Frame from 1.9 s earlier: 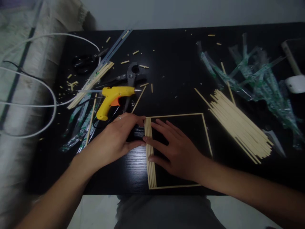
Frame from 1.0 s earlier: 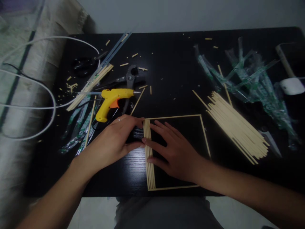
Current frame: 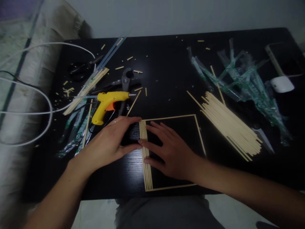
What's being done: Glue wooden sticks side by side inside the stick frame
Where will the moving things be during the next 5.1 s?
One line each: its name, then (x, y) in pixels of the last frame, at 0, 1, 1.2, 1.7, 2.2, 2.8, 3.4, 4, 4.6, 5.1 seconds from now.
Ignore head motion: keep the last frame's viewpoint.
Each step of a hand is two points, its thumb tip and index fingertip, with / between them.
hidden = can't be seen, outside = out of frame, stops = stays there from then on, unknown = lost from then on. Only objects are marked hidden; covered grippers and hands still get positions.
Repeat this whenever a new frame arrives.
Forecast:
yellow hot glue gun: (108, 101) (108, 101) (108, 101) (108, 101) (108, 101) (108, 101) (107, 100) (96, 92) (98, 100) (105, 100)
long thin wooden stick: hidden hidden hidden hidden hidden hidden hidden (258, 110) (171, 156) (153, 157)
left hand: (142, 145)/(141, 120) (147, 148)/(146, 121) (146, 148)/(146, 122) (145, 154)/(144, 123) (151, 145)/(148, 144) (167, 151)/(162, 151) (109, 106)/(99, 112) (102, 106)/(96, 103) (106, 110)/(107, 115) (114, 112)/(112, 114)
right hand: (144, 159)/(140, 141) (144, 159)/(139, 141) (144, 159)/(139, 142) (144, 161)/(141, 138) (192, 95)/(176, 114) (211, 138)/(197, 132) (216, 126)/(215, 130) (259, 102)/(259, 102) (170, 149)/(154, 154) (153, 139)/(145, 135)

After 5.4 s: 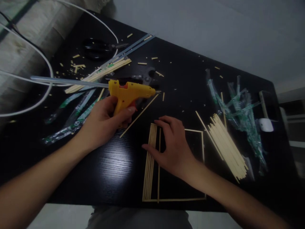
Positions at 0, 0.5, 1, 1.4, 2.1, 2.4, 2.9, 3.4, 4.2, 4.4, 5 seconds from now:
yellow hot glue gun: (127, 94) (129, 95) (130, 97) (129, 95) (127, 94) (123, 91) (120, 89) stops
left hand: (135, 109)/(130, 110) (135, 110)/(131, 111) (136, 110)/(131, 113) (136, 107)/(130, 110) (136, 105)/(129, 109) (130, 99)/(121, 108) (119, 106)/(113, 93) (146, 205)/(150, 181) (143, 198)/(149, 176) stops
right hand: (144, 142)/(154, 122) (147, 140)/(152, 123) (149, 136)/(152, 124) stops

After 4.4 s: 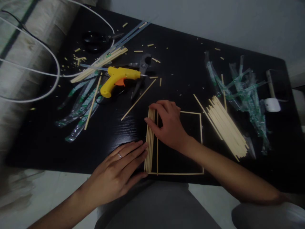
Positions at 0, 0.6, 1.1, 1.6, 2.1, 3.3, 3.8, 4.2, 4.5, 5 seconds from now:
yellow hot glue gun: (118, 76) (118, 76) (118, 76) (118, 76) (118, 76) (118, 76) (118, 75) (117, 75) (103, 43) (129, 87)
long thin wooden stick: (157, 143) (157, 143) (157, 143) (157, 143) (158, 143) (152, 140) (152, 140) (157, 140) stops
left hand: (144, 171)/(148, 153) (144, 170)/(149, 153) (144, 170)/(148, 153) (144, 169)/(149, 153) (144, 170)/(149, 152) (141, 171)/(149, 150) (108, 75)/(101, 77) (118, 79)/(109, 87) (122, 74)/(110, 69) (148, 102)/(136, 111)
right hand: (147, 117)/(149, 109) (147, 117)/(149, 108) (146, 118)/(149, 108) (146, 118)/(148, 109) (161, 128)/(159, 123) (151, 155)/(152, 131) (151, 153)/(153, 130) (162, 146)/(163, 125) (221, 97)/(188, 103) (196, 131)/(192, 108)

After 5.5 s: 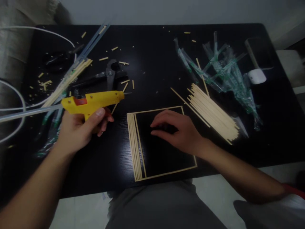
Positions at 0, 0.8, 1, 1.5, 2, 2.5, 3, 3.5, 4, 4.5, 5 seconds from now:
yellow hot glue gun: (91, 105) (93, 109) (95, 110) (98, 112) (99, 113) (101, 114) (101, 114) (102, 114) (100, 114) (104, 118) (103, 113)
left hand: (108, 108)/(109, 118) (107, 113)/(104, 118) (106, 116)/(105, 118) (107, 118)/(107, 117) (106, 120)/(108, 118) (108, 121)/(110, 117) (108, 120)/(109, 119) (108, 120)/(109, 121) (107, 120)/(109, 118) (111, 125)/(113, 123) (110, 119)/(110, 120)
right hand: (152, 131)/(153, 128) (143, 147)/(135, 142) (141, 146)/(135, 142) (141, 146)/(134, 140) stops

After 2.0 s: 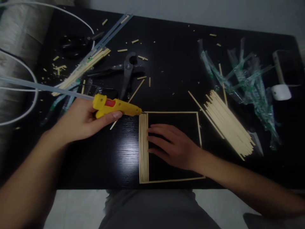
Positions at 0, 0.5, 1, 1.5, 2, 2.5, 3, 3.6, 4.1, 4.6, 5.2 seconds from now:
yellow hot glue gun: (113, 107) (114, 108) (114, 108) (115, 109) (113, 108) (117, 113) (116, 108) (116, 108) (116, 109) (113, 110) (116, 115)
left hand: (120, 115)/(120, 114) (121, 116)/(121, 113) (122, 115)/(120, 114) (121, 116)/(120, 116) (120, 115)/(120, 113) (124, 121)/(124, 119) (123, 115)/(122, 116) (124, 116)/(118, 118) (123, 117)/(122, 116) (123, 118)/(119, 118) (123, 124)/(120, 122)

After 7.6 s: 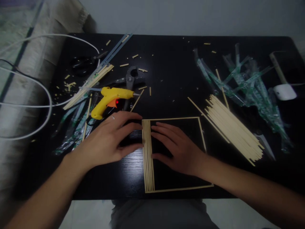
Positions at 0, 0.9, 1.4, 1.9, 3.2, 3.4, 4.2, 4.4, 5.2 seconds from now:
left hand: (140, 142)/(142, 128) (145, 155)/(145, 129) (145, 155)/(145, 130) (146, 157)/(146, 132) (146, 154)/(150, 133) stops
right hand: (152, 154)/(151, 135) (149, 157)/(148, 133) (149, 170)/(148, 132) (149, 170)/(147, 132) (148, 167)/(146, 132) stops

